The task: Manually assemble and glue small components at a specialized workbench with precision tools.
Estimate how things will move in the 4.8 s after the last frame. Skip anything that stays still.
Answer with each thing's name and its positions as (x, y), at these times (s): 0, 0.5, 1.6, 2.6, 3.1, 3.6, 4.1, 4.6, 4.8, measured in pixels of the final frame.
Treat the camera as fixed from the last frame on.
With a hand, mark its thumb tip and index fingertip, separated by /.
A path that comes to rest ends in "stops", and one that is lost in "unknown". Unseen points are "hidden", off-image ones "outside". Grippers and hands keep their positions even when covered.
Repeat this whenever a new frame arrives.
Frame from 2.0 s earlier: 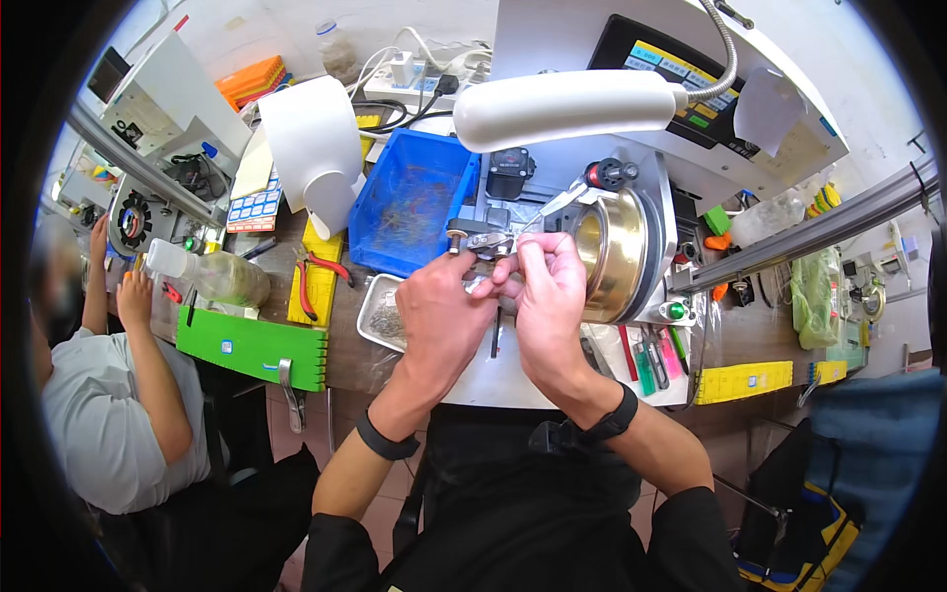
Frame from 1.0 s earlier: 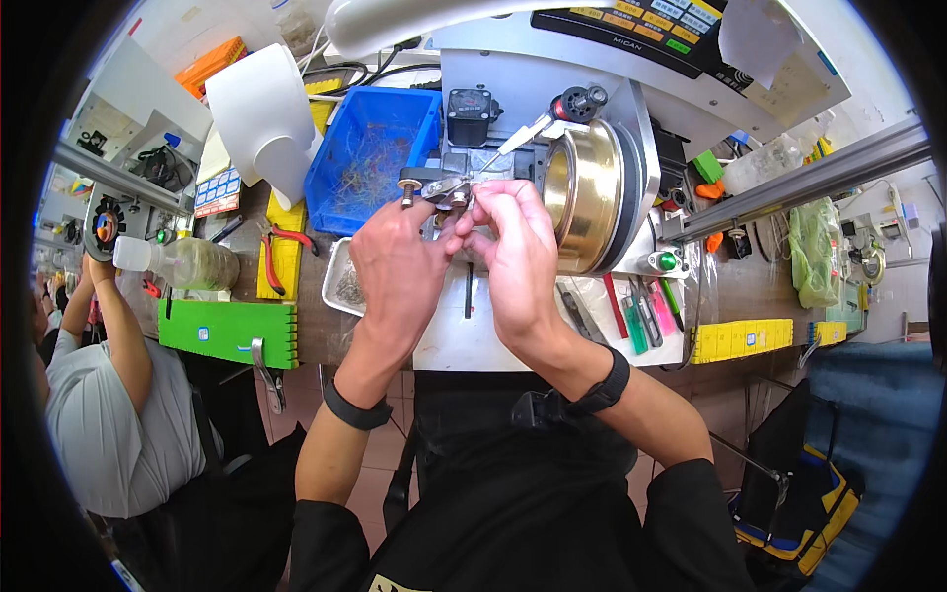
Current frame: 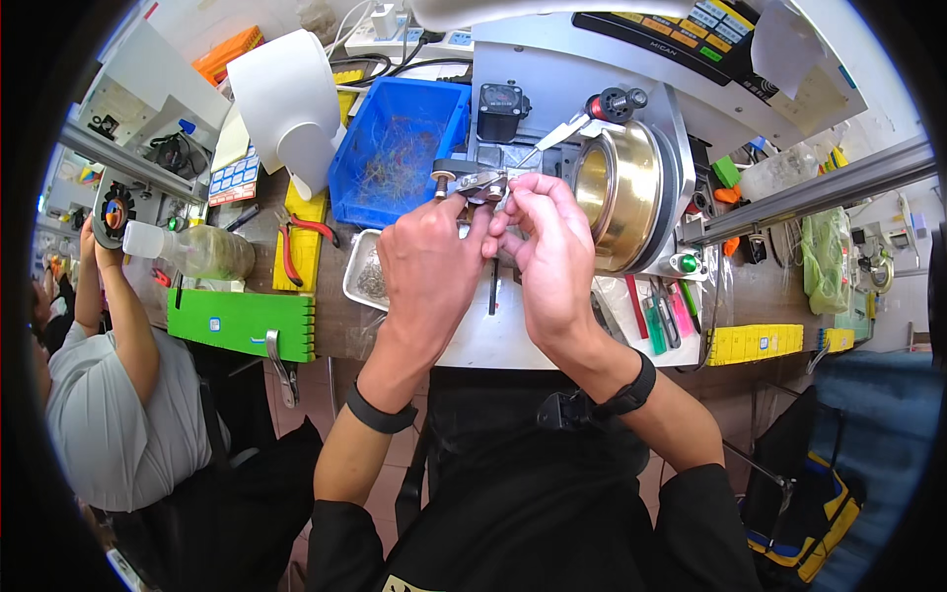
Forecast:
left hand: (483, 210)/(466, 218) (484, 207)/(468, 224) (477, 222)/(465, 215) (478, 222)/(465, 215) (543, 326)/(546, 309) (665, 430)/(673, 418) (661, 405)/(673, 399) stops
right hand: (524, 187)/(510, 187) (522, 173)/(516, 180) (525, 181)/(513, 186) (521, 196)/(513, 197) (616, 399)/(616, 391) (737, 378)/(741, 373) (747, 368)/(750, 361) (740, 364)/(742, 363) (737, 362)/(740, 361)

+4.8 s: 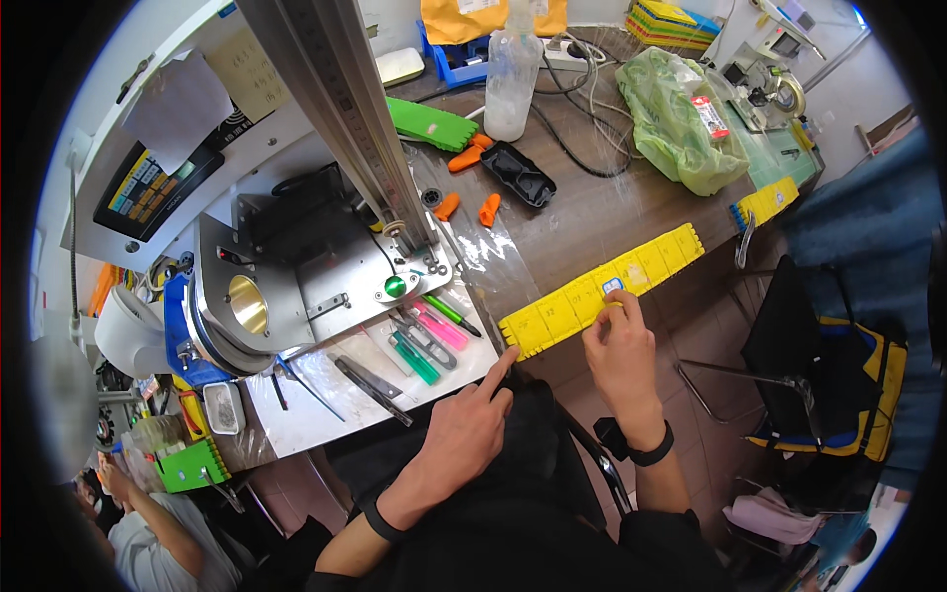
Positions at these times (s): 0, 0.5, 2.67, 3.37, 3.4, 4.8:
left hand: (494, 418)/(498, 416) (500, 397)/(499, 377) (219, 414)/(233, 412) (221, 412)/(234, 409) (225, 414)/(236, 411) (216, 401)/(217, 382)
right hand: (597, 323)/(603, 319) (561, 370)/(565, 357) unknown

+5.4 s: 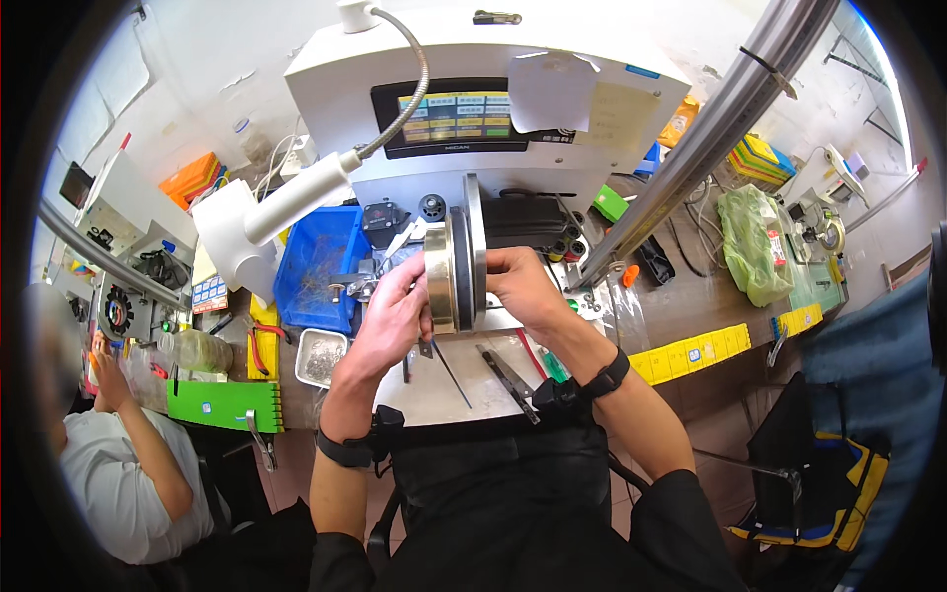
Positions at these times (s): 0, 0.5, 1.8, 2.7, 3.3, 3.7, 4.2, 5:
left hand: (431, 270)/(454, 264) (418, 302)/(422, 275) (403, 310)/(417, 301) (449, 277)/(473, 263) (406, 303)/(409, 285) (314, 303)/(314, 282) (359, 307)/(360, 298) (386, 311)/(374, 307)
right hand: (459, 278)/(447, 273) (477, 279)/(463, 277) (513, 277)/(499, 280) (477, 286)/(466, 279) (486, 286)/(474, 285) (533, 274)/(510, 276) (522, 338)/(497, 340) (398, 284)/(388, 282)

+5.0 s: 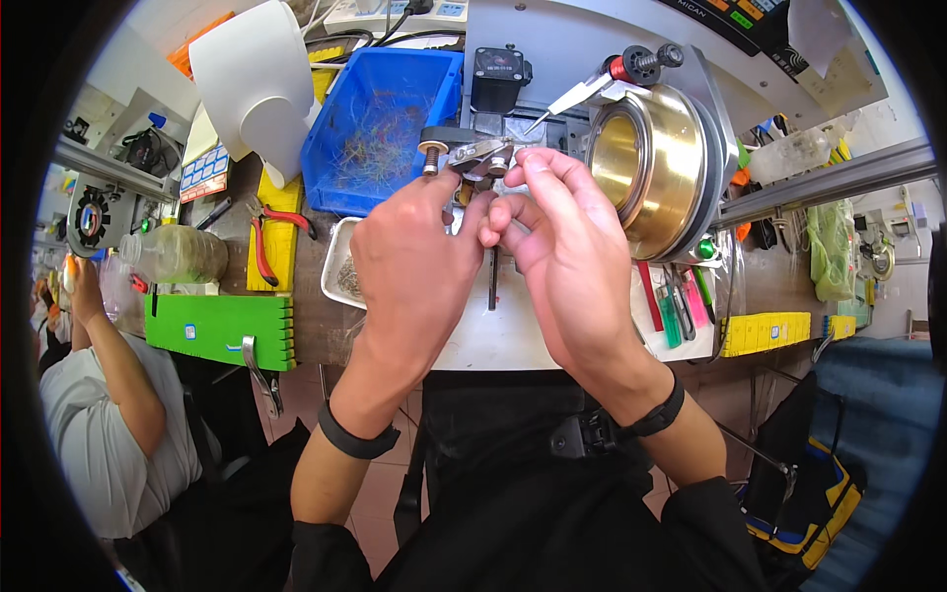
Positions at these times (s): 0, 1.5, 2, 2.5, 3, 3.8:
left hand: (484, 200)/(461, 191) (480, 193)/(463, 189) (476, 197)/(459, 197) (474, 195)/(463, 193) (472, 198)/(459, 197) (479, 144)/(470, 130)
right hand: (543, 159)/(515, 154) (527, 141)/(534, 154) (541, 155)/(532, 151) (536, 158)/(524, 155) (531, 158)/(526, 157) (506, 226)/(503, 216)

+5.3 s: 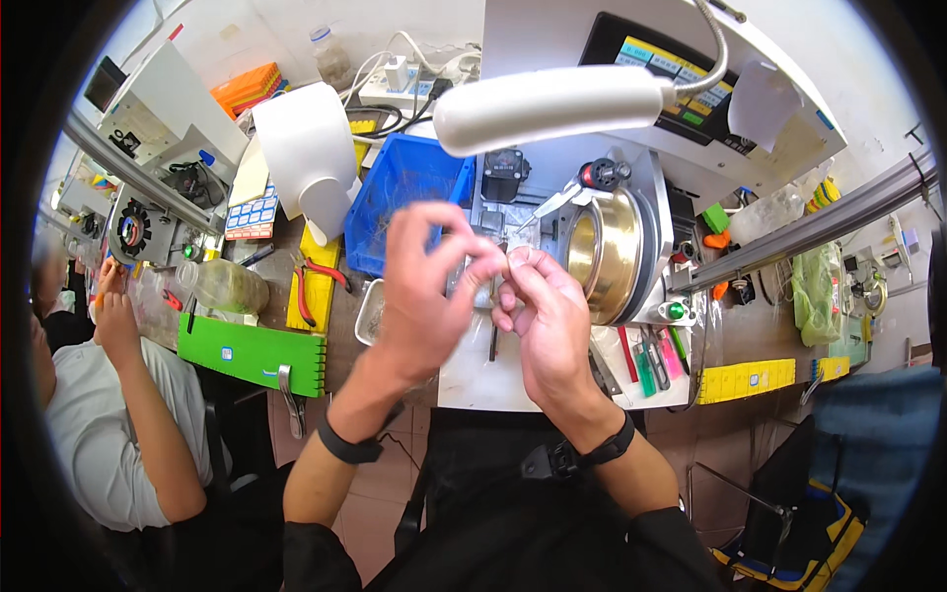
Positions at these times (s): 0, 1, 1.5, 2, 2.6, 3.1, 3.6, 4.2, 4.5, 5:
left hand: (484, 257)/(478, 248) (599, 130)/(608, 150) (547, 191)/(554, 151) (503, 225)/(513, 210) (499, 262)/(507, 256) (490, 275)/(507, 257) (487, 273)/(509, 259) (486, 274)/(508, 258) (486, 275)/(506, 262) (483, 272)/(509, 267)
right hand: (518, 257)/(505, 260) (505, 270)/(497, 276) (514, 230)/(506, 234) (509, 216)/(505, 212) (497, 362)/(495, 352) (549, 388)/(546, 387) (580, 384)/(558, 351) (568, 387)/(542, 353) (556, 378)/(538, 345) (553, 349)/(546, 311)

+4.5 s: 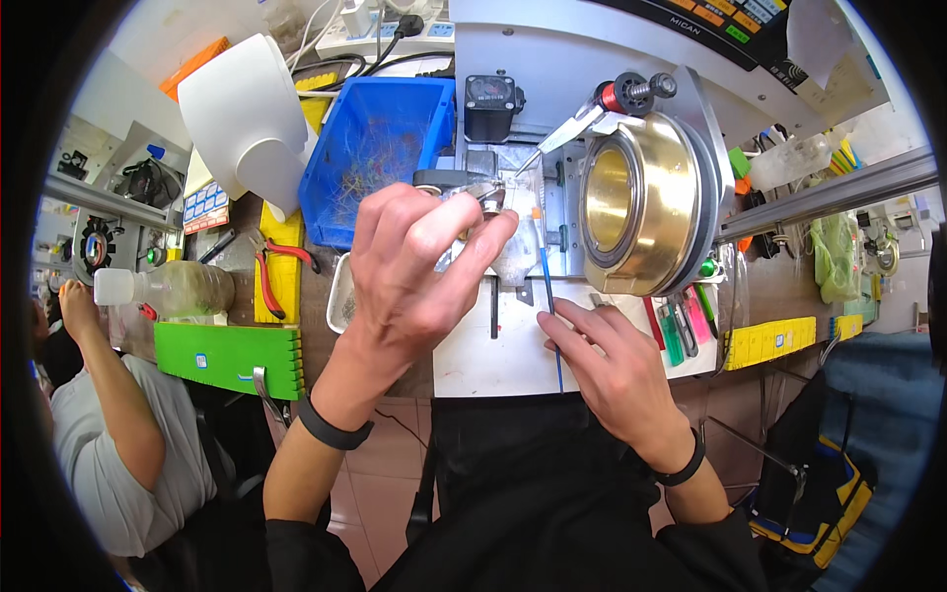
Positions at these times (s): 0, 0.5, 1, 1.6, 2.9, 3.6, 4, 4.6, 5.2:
thin blue paintbrush: (549, 296) (557, 285) (557, 281) (583, 299) (592, 300) (541, 302) stops
left hand: (482, 236)/(507, 218) (477, 232)/(511, 224) (480, 232)/(511, 222) (474, 236)/(508, 222) (475, 237)/(513, 223) (478, 233)/(515, 221) (480, 229)/(512, 223) (482, 226)/(487, 227) (482, 236)/(489, 235)
right hand: (573, 353)/(551, 316) (570, 321)/(560, 276) (575, 321)/(558, 273) (598, 326)/(587, 296) (628, 358)/(611, 329) (704, 317)/(715, 272) (702, 319)/(719, 270) (710, 321)/(726, 292) (707, 321)/(723, 297)

